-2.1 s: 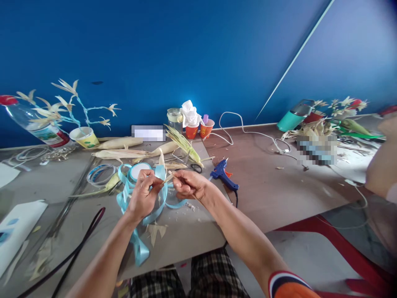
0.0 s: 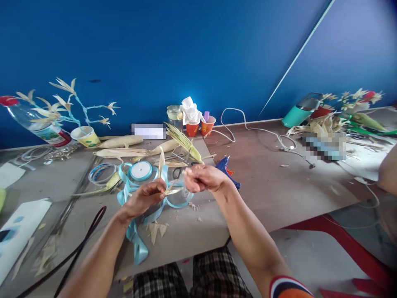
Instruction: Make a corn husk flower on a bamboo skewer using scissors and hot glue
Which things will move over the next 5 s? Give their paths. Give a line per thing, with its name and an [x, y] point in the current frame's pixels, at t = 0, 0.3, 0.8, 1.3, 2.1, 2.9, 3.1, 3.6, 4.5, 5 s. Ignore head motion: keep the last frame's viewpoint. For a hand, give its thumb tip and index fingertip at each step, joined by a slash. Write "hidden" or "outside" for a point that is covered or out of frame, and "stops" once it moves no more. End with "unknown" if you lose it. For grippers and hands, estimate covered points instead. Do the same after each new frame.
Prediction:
small corn husk flower: [172, 190] [163, 184] [167, 185] [172, 191] [172, 202] [157, 174] [159, 174] [163, 177] [153, 172] [153, 171]
bamboo skewer: [185, 173] [195, 179] [191, 185] [204, 195] [200, 199] [189, 198] [188, 198] [189, 197] [189, 191] [181, 166]
light blue satin ribbon: [148, 219] [149, 217] [150, 217] [150, 217] [145, 220] [149, 215] [150, 215] [151, 217] [153, 213] [154, 209]
left hand: [165, 195]/[163, 198] [161, 192]/[160, 194] [163, 191]/[162, 194] [166, 195]/[163, 197] [166, 202]/[165, 205] [156, 179]/[152, 182] [157, 180]/[155, 182] [159, 182]/[159, 184] [154, 177]/[150, 178] [156, 179]/[151, 181]
right hand: [183, 166]/[194, 187] [177, 170]/[171, 171] [168, 181]/[168, 188] [164, 190]/[175, 195] [170, 196]/[186, 202] [163, 173]/[169, 183] [163, 169]/[165, 184] [165, 175]/[169, 187] [177, 168]/[173, 168] [182, 167]/[181, 159]

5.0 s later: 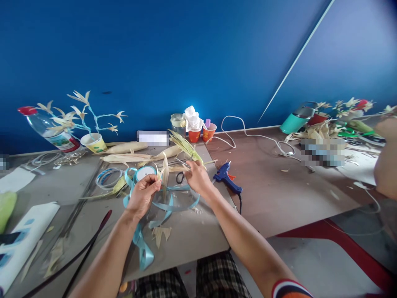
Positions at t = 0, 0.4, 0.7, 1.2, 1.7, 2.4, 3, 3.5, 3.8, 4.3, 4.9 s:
small corn husk flower: [159, 175] [156, 172] [154, 170] [143, 170] [145, 168] [159, 156] [155, 159] [160, 154] [154, 156] [143, 155] [150, 153]
bamboo skewer: [188, 169] [185, 175] [197, 193] stops
right hand: [186, 171]/[185, 163] [185, 169]/[184, 157] [190, 163]/[187, 156] [163, 192]/[159, 188] [163, 201]/[158, 203] [171, 183]/[167, 185] [193, 157]/[192, 160] [168, 182]/[166, 183] [164, 189]/[160, 190] [169, 182]/[164, 181] [167, 181]/[164, 180]

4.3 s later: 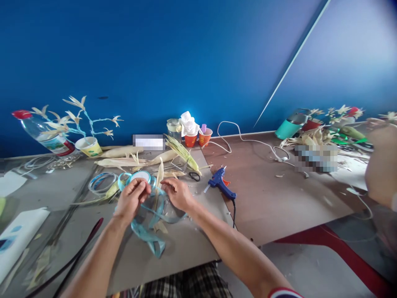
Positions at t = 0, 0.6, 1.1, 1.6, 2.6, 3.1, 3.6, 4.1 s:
small corn husk flower: [136, 161] [144, 158] [152, 166] [149, 166] [147, 161] [157, 159] [159, 159] [162, 160]
light blue satin ribbon: [151, 221] [151, 219] [159, 200] [155, 202] [151, 208] [150, 212] [146, 212] [145, 218]
dried corn husk leaf: [159, 176] [159, 172] [190, 154] [177, 163] [182, 160] [174, 157] [169, 158] [171, 157]
left hand: [147, 183]/[147, 184] [148, 181]/[148, 182] [151, 183]/[147, 181] [151, 185]/[150, 183] [142, 183]/[145, 177] [147, 186]/[150, 184] [137, 179]/[146, 177] [138, 181]/[147, 179]
right hand: [163, 188]/[158, 187] [161, 186]/[158, 186] [196, 160]/[194, 159] [181, 168]/[183, 165] [184, 163]/[185, 158] [158, 168]/[159, 176] [172, 145]/[175, 149] [151, 171]/[155, 177]

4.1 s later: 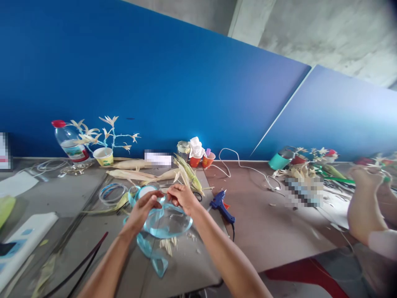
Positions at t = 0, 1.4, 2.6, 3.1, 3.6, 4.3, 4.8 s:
small corn husk flower: [176, 178] [156, 183] [161, 181] hidden hidden hidden hidden
bamboo skewer: [200, 218] [200, 218] [200, 218] [206, 223] [211, 227] [210, 179] [211, 195]
dried corn husk leaf: [184, 176] [196, 161] [172, 200] [166, 192] [160, 184] stops
black-handled scissors: [195, 195] [195, 195] [195, 195] [195, 195] [195, 195] [195, 195] [184, 199]
left hand: [155, 195]/[160, 194] [153, 195]/[153, 194] [167, 205]/[164, 204] unknown
right hand: [167, 188]/[169, 193] [199, 163]/[197, 166] [186, 189]/[188, 183] [206, 182]/[204, 179] [197, 201]/[200, 196] [212, 185]/[211, 181] [187, 199]/[191, 192]

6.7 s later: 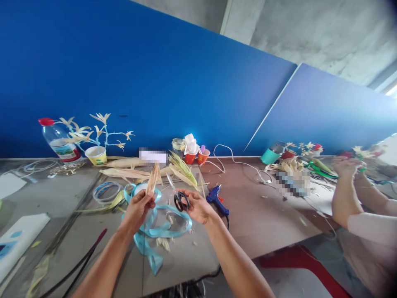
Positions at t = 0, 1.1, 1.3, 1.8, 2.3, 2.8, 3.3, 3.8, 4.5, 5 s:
light blue satin ribbon: [155, 231] [156, 228] [155, 228] [155, 229] [155, 229] [153, 230] [149, 231] stops
dried corn husk leaf: [153, 180] [154, 180] [159, 182] [164, 184] [164, 185] [162, 192] [159, 200] [158, 202] [163, 203] [166, 201]
black-handled scissors: [178, 196] [174, 203] [174, 203] [174, 202] [174, 200] [171, 207] [167, 214] stops
left hand: [154, 192]/[152, 197] [155, 191]/[152, 197] [158, 193]/[156, 199] [160, 195]/[156, 203] [158, 195]/[153, 203] [148, 189]/[146, 189] [142, 186]/[145, 189] [142, 186]/[147, 188] [147, 188]/[150, 189] [150, 190]/[153, 188]
right hand: [182, 198]/[177, 193] [167, 210]/[163, 203] [166, 209]/[163, 201] [167, 207]/[164, 199] [168, 207]/[165, 201] [166, 216]/[164, 210] [165, 224]/[166, 221] [164, 224]/[172, 223] [163, 224]/[164, 221] [164, 221]/[163, 217]

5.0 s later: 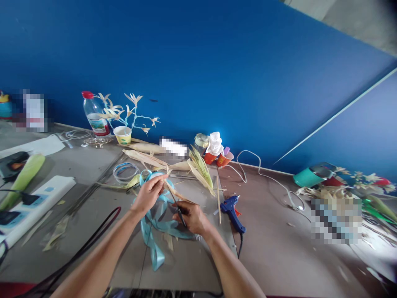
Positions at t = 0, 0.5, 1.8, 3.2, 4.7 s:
light blue satin ribbon: [154, 223] [153, 223] [155, 224] [162, 221] [162, 217]
dried corn husk leaf: [178, 195] [184, 202] [182, 196] stops
black-handled scissors: [177, 209] [177, 209] [177, 209] [196, 201] [213, 190]
left hand: [166, 181]/[168, 179] [165, 180]/[162, 185] [165, 183]/[168, 172] [169, 181]/[165, 183] [171, 184]/[167, 188]
right hand: [173, 217]/[172, 211] [174, 216]/[172, 213] [174, 217]/[172, 212] [199, 195]/[203, 187] [197, 192]/[194, 196]

